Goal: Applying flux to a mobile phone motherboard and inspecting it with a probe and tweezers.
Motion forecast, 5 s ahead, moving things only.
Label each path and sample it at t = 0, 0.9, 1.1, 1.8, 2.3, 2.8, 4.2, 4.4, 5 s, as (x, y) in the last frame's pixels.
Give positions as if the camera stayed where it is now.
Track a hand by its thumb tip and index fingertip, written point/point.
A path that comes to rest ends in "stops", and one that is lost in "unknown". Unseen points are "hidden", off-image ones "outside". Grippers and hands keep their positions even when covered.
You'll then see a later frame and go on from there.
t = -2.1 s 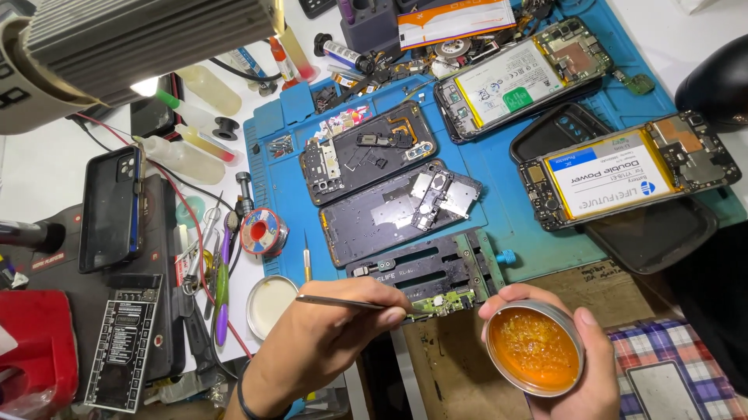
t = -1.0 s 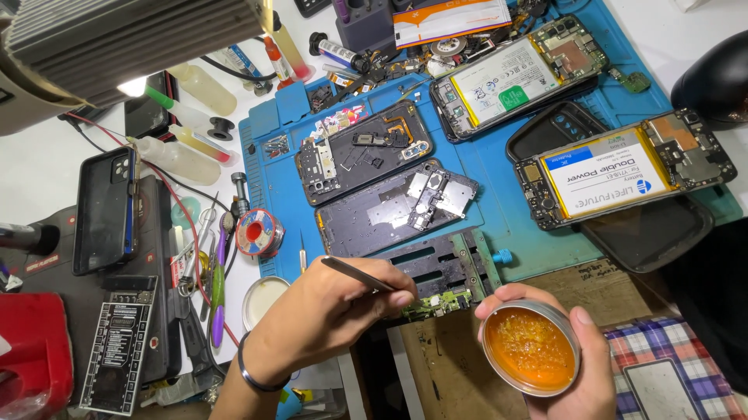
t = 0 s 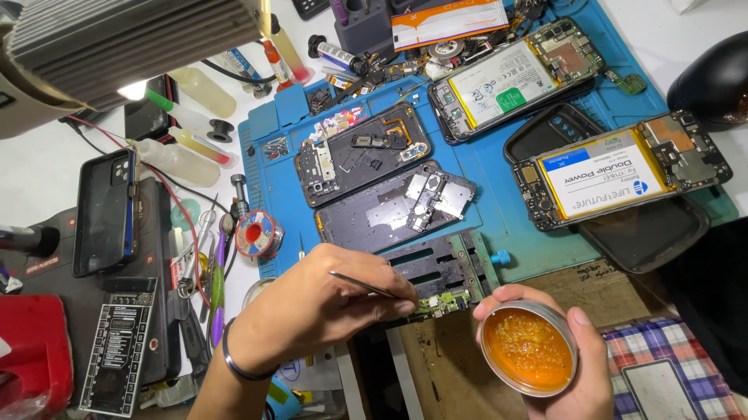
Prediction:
curved metal tweezers: (376, 289) (378, 287) (381, 287) (386, 285) (387, 284) (389, 284) (387, 276) (386, 276) (353, 313)
left hand: (415, 312)/(412, 306) (413, 308)/(411, 305) (415, 308)/(415, 307) (420, 307)/(417, 307) (422, 306)/(425, 304) (425, 307)/(425, 306) (420, 297)/(420, 299) (417, 297)/(419, 299) (401, 324)/(402, 322)

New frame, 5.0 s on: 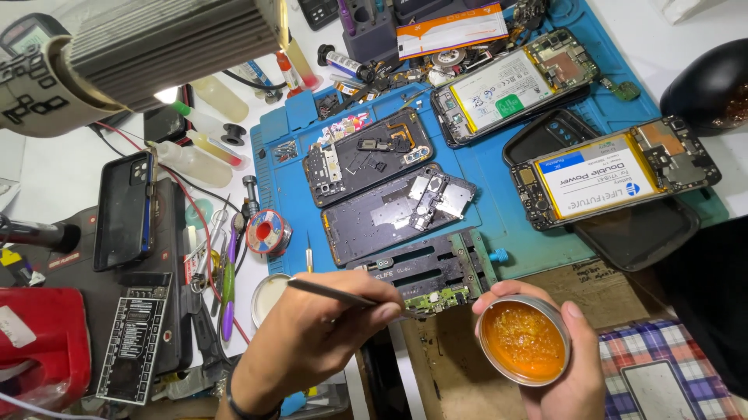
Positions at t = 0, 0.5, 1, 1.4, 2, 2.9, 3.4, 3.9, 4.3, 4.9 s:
round metal tin of orange flux: (522, 339) (524, 356) (519, 363) (518, 355) (525, 340) stops
curved metal tweezers: (354, 300) outside outside outside (405, 408) (410, 408) (407, 409) (404, 407) (403, 413) (418, 411)
left hand: (398, 309)/(399, 309) (492, 414)/(493, 406) outside/(458, 407) outside/(429, 401) (430, 390)/(429, 370) (433, 391)/(432, 374) (429, 389)/(431, 373) (424, 390)/(426, 374) (426, 393)/(425, 375) (440, 385)/(441, 363)
right hand: (572, 303)/(496, 294) (579, 320)/(493, 310) (574, 326)/(487, 318) (569, 319)/(488, 312) (581, 311)/(499, 298) stops

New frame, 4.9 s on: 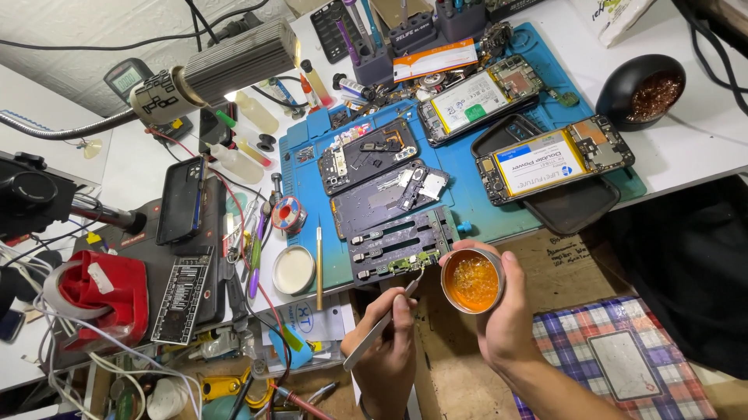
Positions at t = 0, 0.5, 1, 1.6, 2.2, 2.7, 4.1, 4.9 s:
curved metal tweezers: (383, 321) (385, 324) (390, 328) (385, 335) (385, 333) (387, 334) stops
left hand: (400, 301)/(403, 289) (400, 303)/(403, 293) (404, 304)/(409, 295) (402, 312)/(404, 306) (400, 309)/(400, 301) (402, 310)/(404, 304) (405, 309)/(408, 308) (407, 312)/(409, 309)

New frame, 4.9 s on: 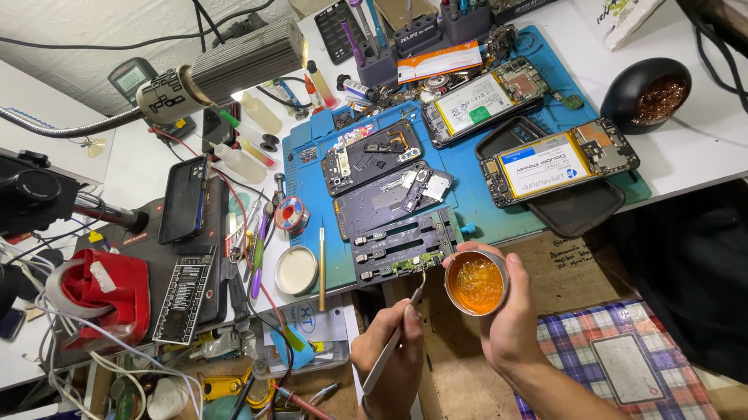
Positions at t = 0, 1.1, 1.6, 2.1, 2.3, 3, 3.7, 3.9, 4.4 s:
round metal tin of orange flux: (477, 281) (460, 292) (452, 310) (462, 307) stops
curved metal tweezers: (395, 336) (374, 364) (379, 333) (417, 366) (421, 363) (423, 356) (436, 353) stops
left hand: (410, 312)/(412, 309) (384, 355)/(396, 343) (390, 321)/(403, 319) (437, 359)/(441, 342) (434, 358)/(440, 342) (434, 356)/(442, 342) (435, 360)/(448, 357) (436, 363)/(449, 358) (446, 359)/(455, 358)
right hand: (516, 255)/(459, 252) (498, 245)/(441, 248) (481, 259)/(423, 269) (485, 258)/(426, 267) stops

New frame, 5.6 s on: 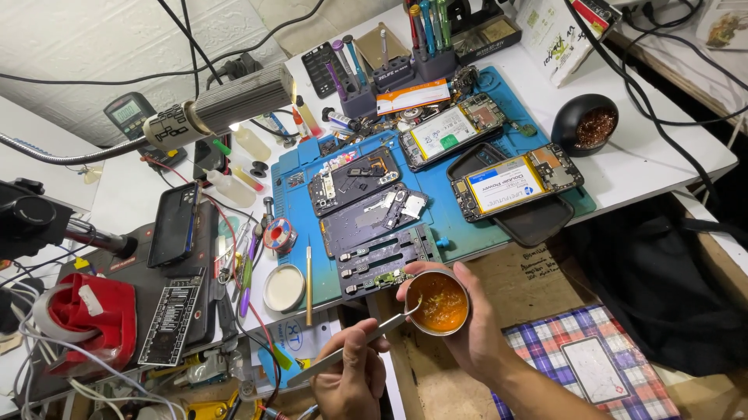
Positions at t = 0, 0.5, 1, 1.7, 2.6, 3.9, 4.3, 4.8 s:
round metal tin of orange flux: (437, 302) (504, 221) (533, 205) (631, 172) stops
curved metal tweezers: (356, 344) (322, 327) (305, 339) (308, 342) (316, 351) (331, 312) (345, 301) (351, 295)
left hand: (356, 333)/(372, 321) (327, 312)/(343, 300) (308, 322)/(327, 311) (316, 327)/(331, 312) (330, 331)/(340, 317) (348, 295)/(361, 305) (361, 286)/(372, 298) (366, 280)/(376, 294)
right hand: (458, 263)/(406, 275) (513, 231)/(484, 211) (545, 214)/(544, 181) (615, 177)/(657, 184) (418, 283)/(412, 261) (412, 273)/(415, 266) stops

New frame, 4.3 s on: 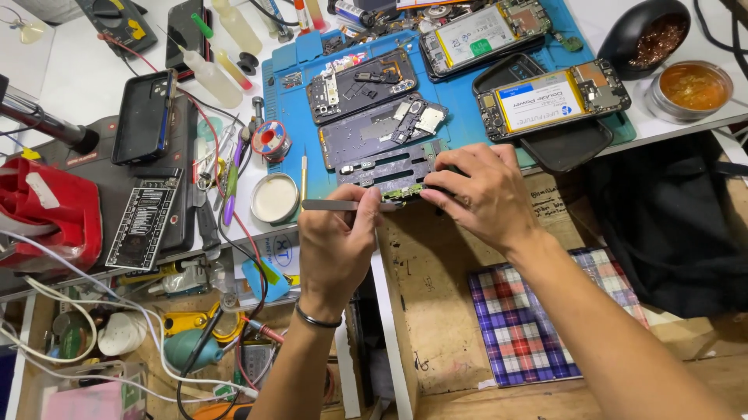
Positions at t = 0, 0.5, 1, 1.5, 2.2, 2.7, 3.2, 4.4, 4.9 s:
curved metal tweezers: (352, 205) (359, 199) (361, 196) (365, 199) (373, 212) (375, 203) (380, 205) stops
left hand: (373, 189)/(383, 206) (378, 184)/(388, 201) (381, 182)/(388, 200) (384, 183)/(391, 202) (395, 192)/(400, 215) (395, 186)/(402, 208) (399, 187)/(404, 208) stops

